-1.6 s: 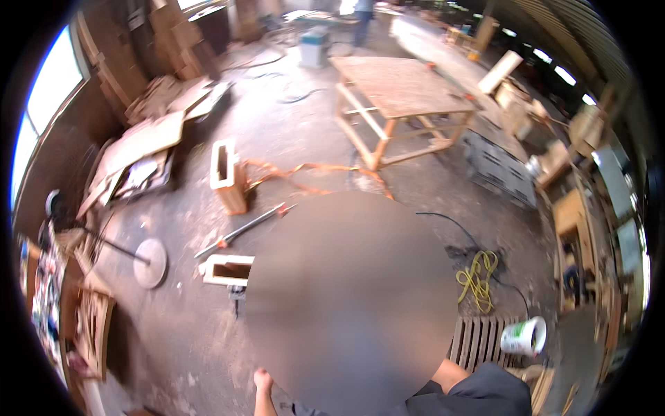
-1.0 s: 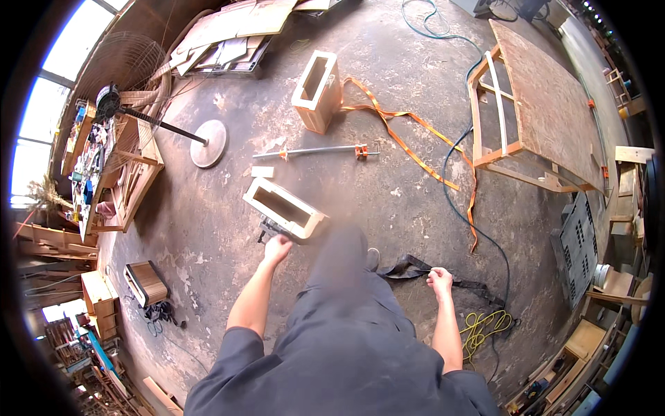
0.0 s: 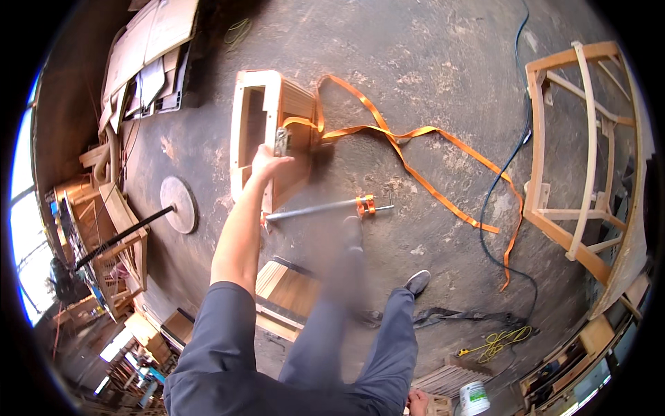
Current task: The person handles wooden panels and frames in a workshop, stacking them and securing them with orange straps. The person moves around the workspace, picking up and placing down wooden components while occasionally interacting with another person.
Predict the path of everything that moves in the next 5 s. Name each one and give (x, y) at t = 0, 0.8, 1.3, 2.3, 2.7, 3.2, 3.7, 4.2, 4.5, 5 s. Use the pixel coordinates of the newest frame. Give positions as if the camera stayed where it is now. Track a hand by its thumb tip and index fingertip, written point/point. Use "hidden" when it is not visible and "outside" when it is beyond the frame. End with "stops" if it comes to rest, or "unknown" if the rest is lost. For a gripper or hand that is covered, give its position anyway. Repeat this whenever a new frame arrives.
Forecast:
ribbed wooden box frame: (272, 135) (430, 278) (579, 384) (627, 237) (615, 220) (644, 244) hidden (643, 249) (643, 250) (630, 233)
orange ratchet strap: (400, 136) (488, 242) (542, 364) (605, 300) (615, 305) (620, 298) (618, 302) (622, 309) (619, 309) (625, 300)
orange ratchet strap: (284, 135) (452, 340) hidden hidden hidden hidden hidden hidden hidden hidden
left hand: (290, 159)/(272, 151) (320, 340)/(328, 275) unknown
right hand: (409, 391)/(409, 389) (466, 293)/(453, 285) (538, 338)/(539, 318) (629, 280)/(620, 269) (619, 333)/(615, 332) (625, 302)/(631, 297) (621, 307)/(628, 303) unknown

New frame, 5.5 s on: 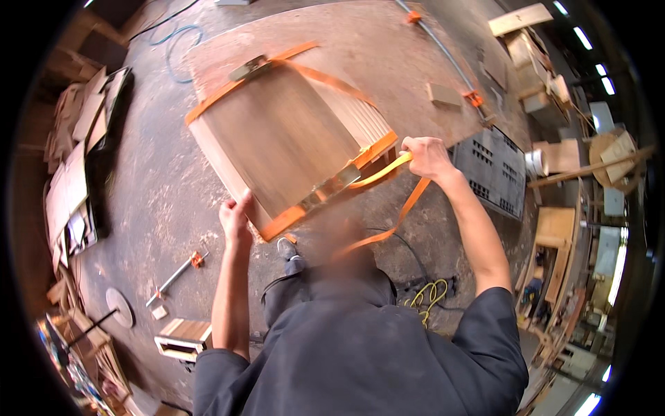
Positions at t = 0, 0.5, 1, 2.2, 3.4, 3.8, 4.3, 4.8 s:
ribbed wooden box frame: (289, 140) (263, 131) (271, 128) (294, 127) (334, 145) stops
orange ratchet strap: (348, 179) (311, 174) (306, 170) (354, 209) (478, 206) (460, 226) (460, 253) (483, 256)
left hand: (245, 191)/(244, 196) (209, 178)/(196, 196) (238, 202)/(220, 190) (274, 180)/(278, 178) (435, 211)/(430, 179) (426, 218)/(423, 196) (456, 189)/(454, 170) (444, 217)/(452, 185)
right hand: (411, 148)/(414, 149) (368, 137)/(374, 137) (407, 136)/(404, 122) (378, 204)/(376, 202) (513, 216)/(502, 208) (482, 224)/(490, 201) (438, 217)/(451, 178) (444, 215)/(447, 200)

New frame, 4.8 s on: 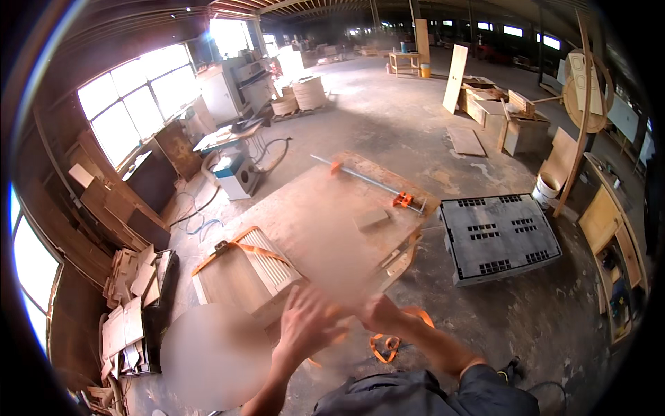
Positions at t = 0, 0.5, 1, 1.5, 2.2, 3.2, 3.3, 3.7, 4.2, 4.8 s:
orange ratchet strap: (387, 338) (383, 337) (310, 287) (284, 267) (247, 261) (263, 282) (283, 294) (281, 311) (259, 317) (298, 351)
left hand: (336, 318)/(322, 291) (329, 316)/(330, 306) (284, 248)/(284, 228) (238, 251)/(242, 235) (218, 243)/(218, 219) (227, 272)/(202, 241) (269, 302)/(256, 272) (254, 311)/(257, 297) (208, 304)/(228, 289) (288, 364)/(283, 340)
right hand: (348, 317)/(341, 304) (376, 323)/(374, 315) (360, 289)/(356, 278) (313, 280)/(308, 279) (257, 285)/(257, 268) (281, 281)/(280, 293) (287, 289)/(289, 301) (311, 322)/(319, 329) (287, 332)/(286, 339) (308, 351)/(306, 350)

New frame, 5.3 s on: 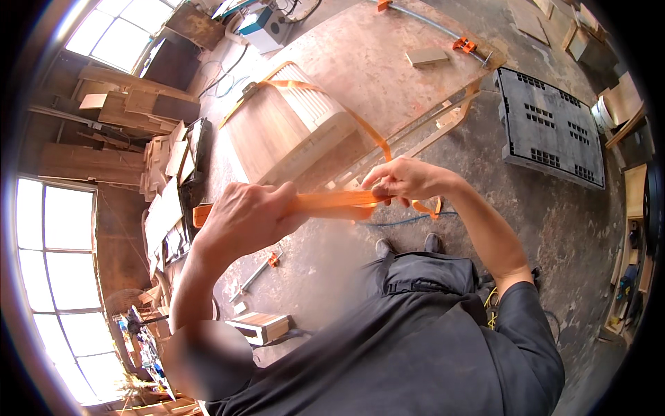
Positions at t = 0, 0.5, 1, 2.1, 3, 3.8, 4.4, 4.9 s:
orange ratchet strap: (327, 203) (309, 202) (302, 208) (307, 158) (371, 208) (366, 191) (378, 197) (331, 178)
left hand: (300, 215)/(283, 200) (285, 212)/(274, 202) (267, 232)/(259, 202) (242, 141)/(265, 118) (358, 224)/(353, 210) (347, 210)/(348, 184) (360, 218)/(368, 193) (286, 152)/(311, 140)
right hand: (375, 187)/(366, 183) (345, 207)/(334, 201) (357, 213)/(363, 219) (342, 171)/(337, 179) (393, 200)/(402, 212) (400, 181)/(405, 202) (414, 180)/(423, 201) (377, 202)/(365, 204)

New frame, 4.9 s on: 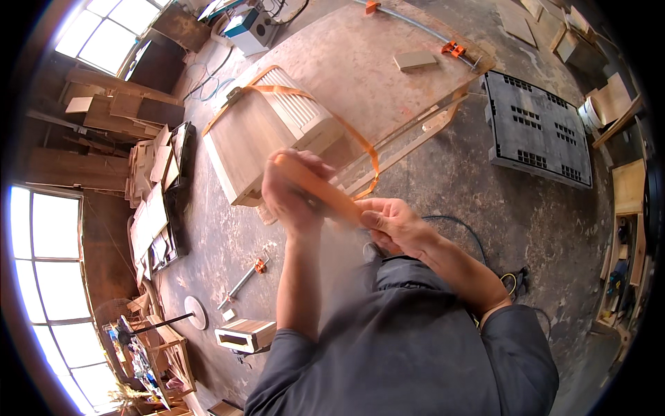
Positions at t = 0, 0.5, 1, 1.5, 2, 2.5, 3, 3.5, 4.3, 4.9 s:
orange ratchet strap: (320, 189) (336, 200) (354, 186) (323, 189) (369, 200) (441, 174) (504, 217) (581, 194) (613, 176) (627, 192)
left hand: (273, 164)/(299, 151) (343, 215)/(334, 183) (312, 161)/(325, 155) (256, 158)/(279, 147) (375, 210)/(374, 190) (413, 122)/(442, 139) (504, 246)/(521, 225) (591, 159)/(591, 176) (621, 164)/(614, 171) (626, 176)/(625, 176)
right hand: (367, 213)/(354, 214) (350, 213)/(338, 212) (392, 204)/(385, 205) (366, 214)/(355, 219) (387, 215)/(378, 219) (449, 224)/(440, 214) (501, 239)/(500, 231) (572, 226)/(565, 224) (607, 199)/(604, 199) (630, 206)/(626, 207)

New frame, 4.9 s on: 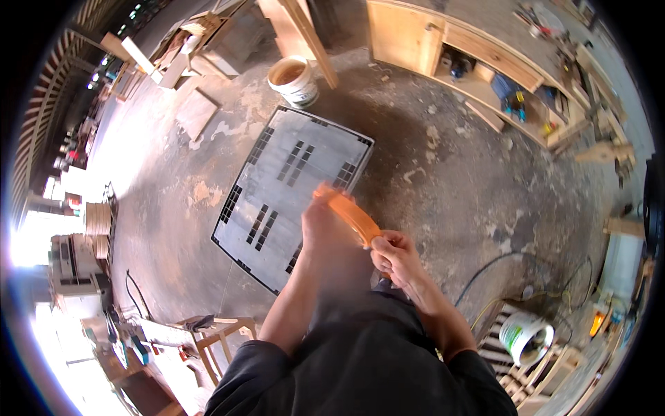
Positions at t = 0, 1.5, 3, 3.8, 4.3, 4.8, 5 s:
orange ratchet strap: (351, 214) (331, 66) (306, 84) hidden hidden hidden hidden
left hand: (326, 193)/(329, 184) (313, 67)/(323, 62) (349, 104)/(352, 108) (382, 96)/(384, 103) (468, 151)/(466, 155) (458, 173)/(456, 173) (451, 204)/(448, 205)
right hand: (375, 237)/(371, 246) (366, 60)/(359, 61) (304, 85)/(302, 82) (299, 81)/(295, 82) (338, 106)/(338, 108) (333, 155)/(333, 156) (323, 180)/(322, 180)

